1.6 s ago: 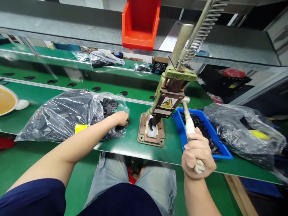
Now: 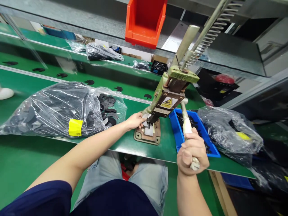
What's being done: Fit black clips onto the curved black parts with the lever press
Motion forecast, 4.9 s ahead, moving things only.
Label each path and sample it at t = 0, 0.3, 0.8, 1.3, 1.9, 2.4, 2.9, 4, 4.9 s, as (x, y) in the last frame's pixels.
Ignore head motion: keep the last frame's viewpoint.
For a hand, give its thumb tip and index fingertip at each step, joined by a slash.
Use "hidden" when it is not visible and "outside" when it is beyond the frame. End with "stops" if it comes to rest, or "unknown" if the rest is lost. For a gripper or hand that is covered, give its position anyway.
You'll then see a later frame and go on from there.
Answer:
press lever with taped handle: (187, 125) (187, 126) (187, 125) (187, 124) (234, 107) stops
curved black part: (148, 124) (148, 124) (148, 124) (148, 124) (147, 130) (149, 143) (149, 141) (194, 99) hidden
curved black part: (144, 123) (144, 120) (144, 119) (144, 120) (141, 127) (143, 140) (144, 146) hidden hidden
left hand: (147, 118)/(144, 120) (147, 121)/(142, 122) (146, 121)/(143, 122) (148, 122)/(143, 122) (146, 127)/(138, 128) (151, 140)/(141, 140) (150, 140)/(141, 142) (138, 145)/(134, 148) (138, 147)/(133, 149)
right hand: (185, 149)/(183, 153) (185, 149)/(183, 153) (186, 150)/(184, 154) (189, 149)/(185, 153) (163, 133)/(166, 126) (148, 143)/(146, 142) (148, 148)/(146, 146) (197, 95)/(202, 94) (181, 135)/(184, 132)

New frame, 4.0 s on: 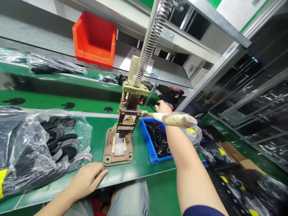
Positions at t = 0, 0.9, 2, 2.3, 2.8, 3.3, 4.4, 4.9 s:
press lever with taped handle: (169, 119) (169, 119) (169, 119) (169, 119) (169, 119) (169, 119) (148, 140) (147, 137)
black clip: hidden hidden hidden (158, 139) (142, 159) (121, 179) (117, 139) hidden
left hand: (106, 170)/(102, 176) (106, 173)/(101, 176) (106, 173)/(101, 176) (106, 173)/(100, 177) (109, 177)/(108, 177) (115, 187)/(118, 179) (113, 142)/(118, 141) (71, 126)/(75, 121)
right hand: (155, 104)/(159, 102) (151, 141)/(153, 138) (154, 145)/(156, 141) (157, 140)/(159, 137) (146, 158)/(143, 155) (126, 178)/(123, 173) (150, 160)/(151, 166) (145, 159)/(147, 166)

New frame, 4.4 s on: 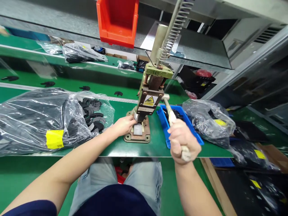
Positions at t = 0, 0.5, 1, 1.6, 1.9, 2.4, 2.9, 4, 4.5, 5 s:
curved black part: hidden hidden (98, 103) (131, 116) (135, 124) (136, 124) (135, 125) (134, 125) (138, 123) (138, 123)
left hand: (134, 124)/(138, 124) (100, 108)/(102, 104) (95, 109)/(96, 106) (133, 118)/(127, 118) (140, 121)/(134, 121) (139, 120)/(133, 121) (141, 122)/(138, 120) (139, 123)/(136, 121) (135, 119)/(132, 119) (112, 129)/(114, 127)
right hand: (174, 139)/(174, 145) (167, 140)/(169, 146) (167, 140)/(168, 146) (167, 141)/(168, 147) (167, 142)/(168, 147) (168, 143)/(169, 147) (168, 142)/(168, 147) (169, 143)/(168, 147) (168, 142)/(169, 147) (167, 141)/(168, 146)

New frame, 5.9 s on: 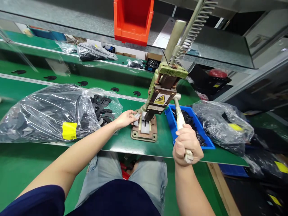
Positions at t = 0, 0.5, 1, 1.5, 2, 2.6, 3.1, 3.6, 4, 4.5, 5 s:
press lever with taped handle: (180, 121) (181, 121) (181, 121) (181, 121) (181, 121) (216, 109) (221, 98) stops
curved black part: (145, 122) (145, 122) (145, 122) (145, 122) (145, 122) (145, 122) (146, 121) (143, 133) (146, 144) (147, 138) (149, 138)
curved black part: (137, 118) (141, 118) (142, 117) (140, 118) (141, 117) (141, 118) (141, 122) (137, 132) (139, 143) (143, 145) (145, 145)
left hand: (141, 119)/(138, 116) (145, 119)/(137, 118) (145, 121)/(140, 119) (144, 119)/(139, 120) (144, 120)/(140, 119) (144, 119)/(142, 120) (144, 119)/(142, 120) (143, 129)/(135, 130) (148, 139)/(138, 140) (146, 140)/(139, 140) (148, 140)/(139, 143)
right hand: (178, 141)/(178, 147) (178, 141)/(179, 147) (178, 143)/(178, 147) (178, 142)/(179, 147) (178, 142)/(178, 147) (210, 119)/(229, 102) (174, 124)/(178, 118) (144, 136)/(145, 130) (144, 142)/(144, 141) (147, 146)/(145, 144) (149, 146)/(148, 144)

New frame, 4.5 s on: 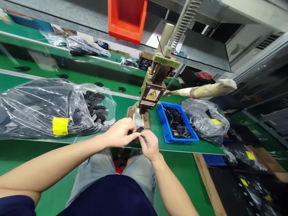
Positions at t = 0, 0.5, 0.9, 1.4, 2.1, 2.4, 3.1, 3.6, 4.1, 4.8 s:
curved black part: (140, 130) (142, 130) (144, 130) (141, 137) (158, 121) (170, 94) hidden hidden hidden hidden
curved black part: (136, 137) (138, 137) (138, 138) (136, 138) (154, 122) hidden hidden hidden hidden hidden
black clip: hidden hidden hidden hidden hidden hidden hidden (183, 123) (163, 134) (146, 140)
left hand: (139, 132)/(133, 132) (141, 133)/(133, 136) (143, 132)/(133, 133) (143, 135)/(139, 138) (128, 133)/(126, 134) (128, 138)/(126, 140) (128, 139)/(125, 141) (128, 138)/(124, 140) (140, 138)/(138, 137) (144, 144)/(144, 139)
right hand: (140, 138)/(138, 136) (142, 139)/(141, 137) (142, 140)/(142, 137) (144, 141)/(142, 138) (160, 119)/(160, 122) (168, 94)/(171, 95) (169, 121)/(171, 118) (179, 122)/(182, 121) (167, 135)/(166, 133) (150, 142)/(149, 140)

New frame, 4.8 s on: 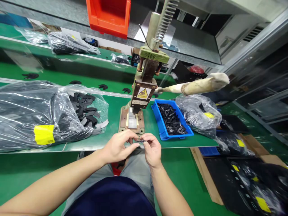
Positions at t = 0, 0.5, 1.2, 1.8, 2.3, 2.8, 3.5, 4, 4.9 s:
press lever with taped handle: (191, 88) (191, 87) (163, 111) (163, 110) (163, 111) (163, 111) (163, 111) (163, 112) (162, 110)
black clip: (139, 141) (128, 116) hidden hidden hidden hidden hidden hidden hidden
curved black part: hidden hidden hidden hidden (95, 100) (125, 113) (129, 115) (130, 118) (132, 115)
left hand: (137, 145)/(137, 140) (126, 117)/(128, 116) (130, 117)/(133, 118) (92, 98)/(92, 93) (93, 103)/(94, 99) (128, 113)/(124, 115) (134, 115)/(132, 115) (135, 114)/(132, 114) (96, 101)/(99, 97)
right hand: (144, 142)/(143, 140) (232, 99)/(214, 78) (160, 130)/(161, 134) stops

